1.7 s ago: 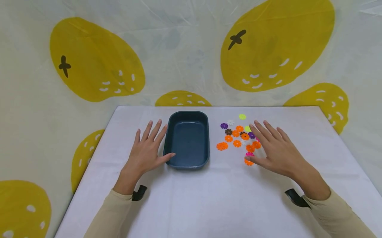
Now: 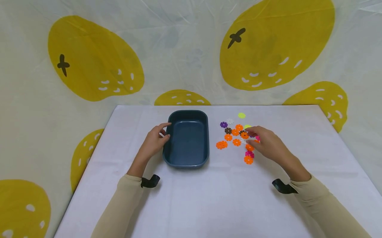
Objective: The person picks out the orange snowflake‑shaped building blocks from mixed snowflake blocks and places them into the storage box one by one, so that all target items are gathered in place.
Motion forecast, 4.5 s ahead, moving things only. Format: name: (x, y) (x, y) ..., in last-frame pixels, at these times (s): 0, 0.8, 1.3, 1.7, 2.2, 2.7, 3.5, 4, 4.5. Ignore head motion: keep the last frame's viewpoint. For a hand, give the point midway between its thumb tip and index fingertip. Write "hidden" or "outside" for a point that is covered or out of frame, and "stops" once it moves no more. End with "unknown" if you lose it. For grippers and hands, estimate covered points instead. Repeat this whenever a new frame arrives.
right hand: (251, 138) (246, 140) (243, 142) stops

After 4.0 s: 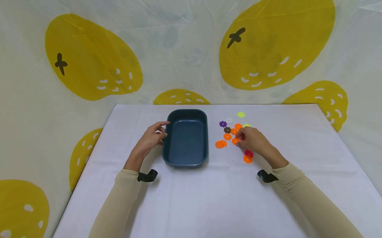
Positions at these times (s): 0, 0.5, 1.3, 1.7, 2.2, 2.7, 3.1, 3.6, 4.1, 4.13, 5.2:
orange snowflake block: (235, 141) (235, 141) (235, 141) (235, 141) (235, 141) (236, 140) (236, 140) (235, 138) (233, 134) (232, 133) (219, 125)
right hand: (241, 143) (241, 142) (240, 142) (239, 142) (242, 141) (242, 142) (240, 141) (241, 138) (238, 135) (238, 134) (225, 126)

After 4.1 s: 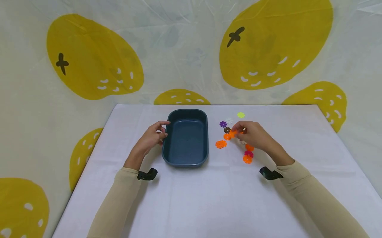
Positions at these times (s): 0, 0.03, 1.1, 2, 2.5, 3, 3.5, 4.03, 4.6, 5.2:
orange snowflake block: (233, 134) (232, 133) (220, 125) (207, 127) (203, 128) (197, 131) (189, 134) (186, 139) (182, 143) (179, 151)
right hand: (238, 134) (238, 134) (225, 126) (212, 129) (208, 129) (202, 131) (194, 134) (189, 140) (186, 143) (182, 151)

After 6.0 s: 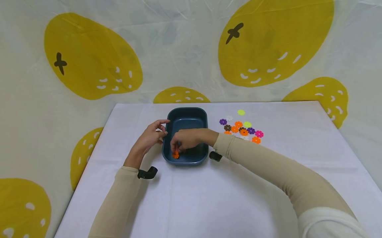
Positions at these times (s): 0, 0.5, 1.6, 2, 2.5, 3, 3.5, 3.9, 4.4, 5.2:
right hand: (179, 153) (179, 154) (189, 143) (197, 141) (206, 140) (213, 144) (219, 145) (221, 145) (223, 142) (223, 141)

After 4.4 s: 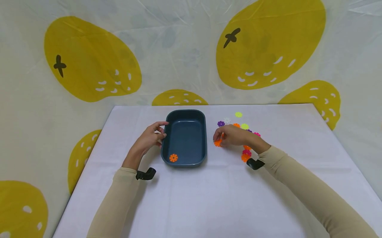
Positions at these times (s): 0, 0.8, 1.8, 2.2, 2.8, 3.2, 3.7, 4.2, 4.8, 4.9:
orange snowflake block: (217, 143) (218, 140) (220, 139) (221, 138) (223, 136) (226, 135) (225, 136) stops
right hand: (221, 143) (221, 143) (224, 141) stops

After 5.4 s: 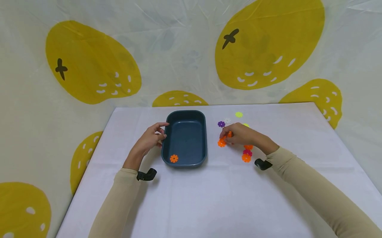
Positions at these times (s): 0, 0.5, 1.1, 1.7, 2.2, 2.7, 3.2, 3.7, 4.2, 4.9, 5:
orange snowflake block: (223, 139) (222, 139) (222, 139) (221, 138) (217, 137) (214, 135) (211, 134) (208, 134) (205, 134) (201, 135) (201, 135)
right hand: (227, 141) (227, 141) (227, 141) (225, 140) (221, 138) (220, 137) (217, 134) (214, 135) (210, 136) (206, 136) (205, 136)

